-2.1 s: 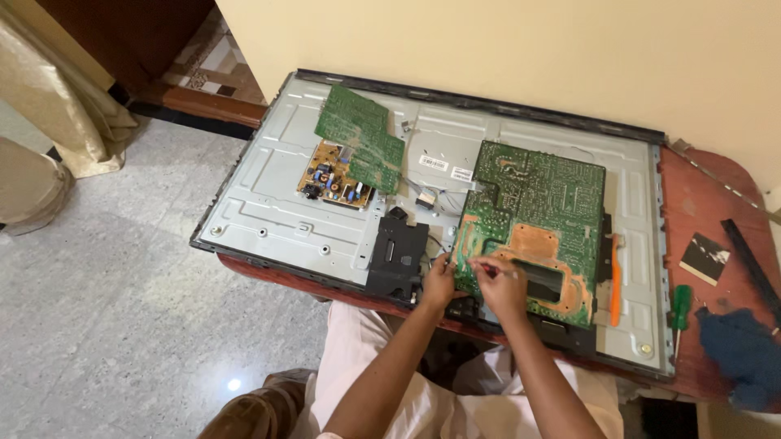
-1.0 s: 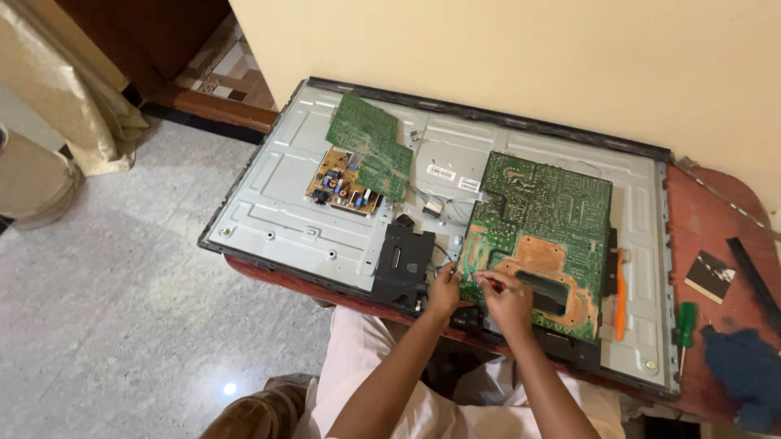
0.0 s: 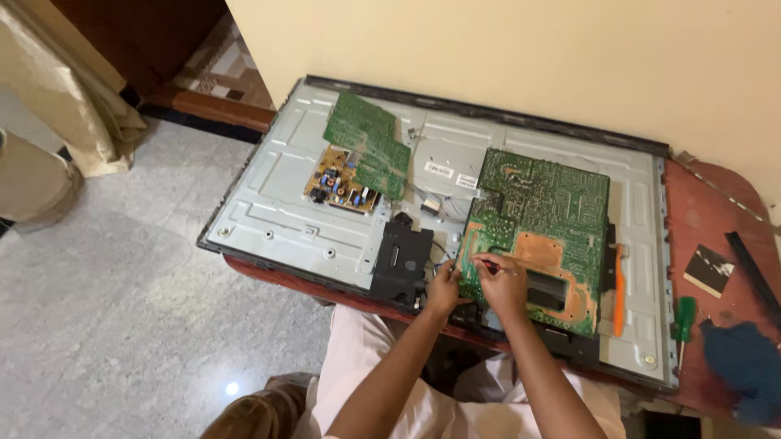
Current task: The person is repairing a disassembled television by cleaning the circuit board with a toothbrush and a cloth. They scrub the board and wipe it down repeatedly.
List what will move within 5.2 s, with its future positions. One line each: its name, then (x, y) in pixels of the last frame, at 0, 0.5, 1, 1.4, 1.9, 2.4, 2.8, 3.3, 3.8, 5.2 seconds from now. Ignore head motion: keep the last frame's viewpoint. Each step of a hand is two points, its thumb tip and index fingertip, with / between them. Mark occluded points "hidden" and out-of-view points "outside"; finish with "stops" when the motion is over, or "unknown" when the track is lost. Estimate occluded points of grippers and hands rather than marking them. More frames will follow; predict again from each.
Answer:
right hand: (476, 261)/(477, 258) (480, 268)/(478, 257) (479, 276)/(480, 271) (477, 277)/(479, 277) (477, 272)/(481, 269) (474, 271)/(477, 268) (474, 273)/(479, 270) (472, 278)/(477, 275) (477, 271)/(478, 269) (482, 267)/(486, 264)

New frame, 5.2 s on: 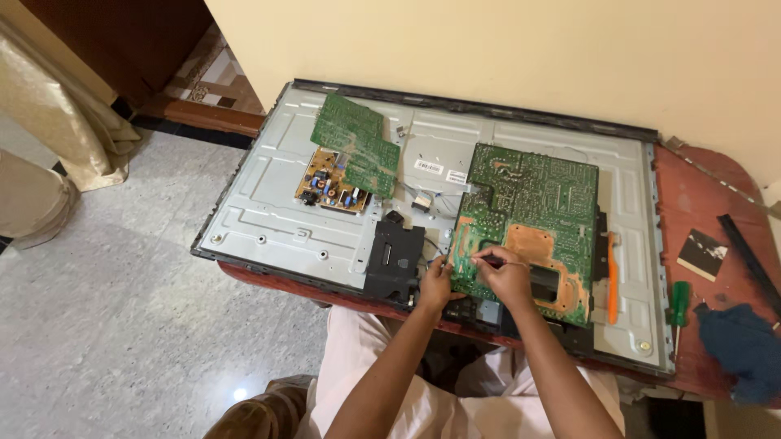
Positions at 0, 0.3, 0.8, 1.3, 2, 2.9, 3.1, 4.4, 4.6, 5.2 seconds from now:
orange toothbrush: (613, 279) (613, 279) (613, 279) (613, 279) (613, 279) (613, 279) (613, 279) (569, 286) (450, 288) (459, 282)
left hand: (450, 266)/(453, 258) (449, 265)/(450, 257) (450, 265)/(451, 257) (449, 264)/(453, 257) (450, 264)/(453, 257) (449, 264)/(452, 256) (449, 264)/(452, 257) (427, 251)/(439, 249) (419, 250)/(436, 242) (422, 252)/(438, 249)
right hand: (474, 260)/(479, 257) (471, 265)/(475, 263) (475, 259)/(478, 256) (470, 268)/(473, 266) (468, 261)/(472, 257) (466, 262)/(469, 259) (469, 256)/(474, 253) (553, 307)/(565, 282) (465, 324)/(459, 295) (466, 295)/(463, 278)

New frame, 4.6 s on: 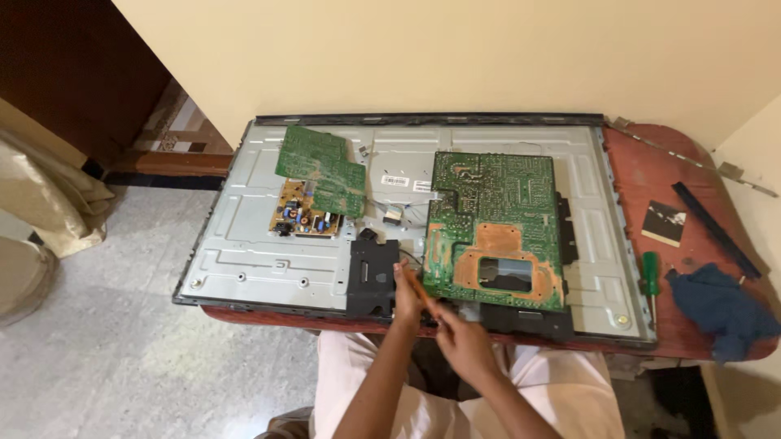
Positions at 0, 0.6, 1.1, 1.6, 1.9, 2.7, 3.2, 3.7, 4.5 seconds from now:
orange toothbrush: (422, 295) (429, 288) (448, 267) (469, 282) (470, 280) (461, 270) (616, 257) (597, 275) (594, 275)
left hand: (391, 262)/(409, 252) (395, 263)/(411, 258) (395, 264)/(404, 255) (396, 264)/(406, 255) (393, 263)/(408, 255) (394, 263)/(411, 255) (422, 264)/(425, 261) (426, 267)/(427, 261) (429, 268)/(434, 265)
right hand: (443, 328)/(434, 300) (440, 299)/(434, 283) (453, 290)/(451, 263) (470, 303)/(465, 283) (476, 311)/(473, 283) (466, 299)/(463, 281) (604, 272)/(619, 259) (599, 281)/(609, 270) (452, 259)/(451, 254)

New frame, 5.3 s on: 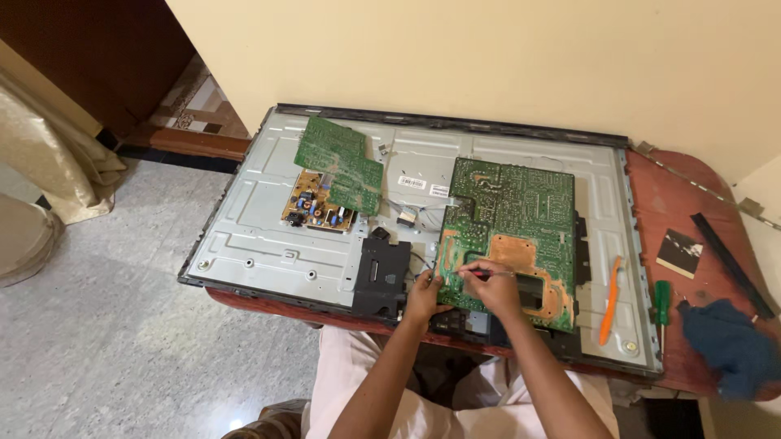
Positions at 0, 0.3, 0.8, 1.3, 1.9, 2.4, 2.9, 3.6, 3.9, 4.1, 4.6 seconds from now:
thin red and silver scraping tool: (482, 272) (482, 277) (480, 269) (480, 271) (493, 280) (486, 280) (487, 291) (475, 284) (476, 291) (471, 278) (472, 279)
right hand: (461, 271)/(461, 268) (460, 274)/(461, 272) (462, 271)/(463, 270) (463, 268)/(464, 265) (474, 276)/(469, 270) (468, 283)/(467, 280) (467, 288)/(472, 285) (458, 283)/(462, 283) (457, 286)/(463, 284) (454, 278)/(462, 277) (453, 278)/(462, 277)

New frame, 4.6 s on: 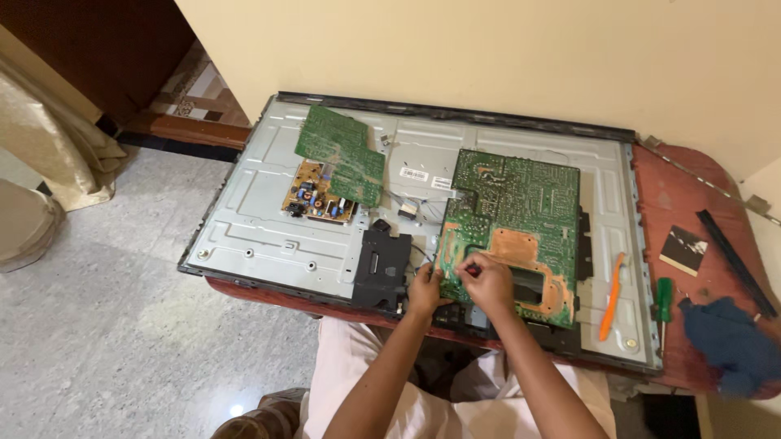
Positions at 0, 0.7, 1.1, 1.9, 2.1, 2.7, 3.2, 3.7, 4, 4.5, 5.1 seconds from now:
thin red and silver scraping tool: (475, 271) (478, 273) (491, 274) (483, 262) (484, 274) (484, 255) (485, 248) (490, 252) (488, 265) (488, 251) (482, 239)
right hand: (456, 270)/(465, 269) (462, 274)/(468, 274) (468, 274)/(471, 274) (468, 260)/(472, 260) (469, 269)/(472, 268) (471, 251)/(473, 252) (470, 243)/(472, 242) (474, 245)/(477, 244) (472, 256)/(473, 258) (472, 246)/(475, 246) (467, 235)/(471, 234)

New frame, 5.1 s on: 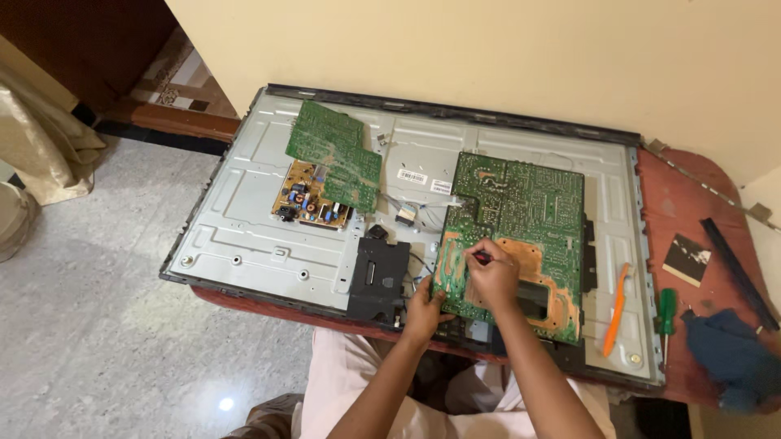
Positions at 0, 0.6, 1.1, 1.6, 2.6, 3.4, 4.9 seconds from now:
thin red and silver scraping tool: (483, 256) (501, 258) (498, 261) (492, 257) (515, 256) (500, 269) (498, 263)
right hand: (467, 252)/(471, 251) (479, 254)/(482, 255) (478, 257)/(481, 257) (476, 254)/(478, 253) (498, 244)/(496, 248) (482, 262)/(482, 260) (477, 257)/(480, 259)

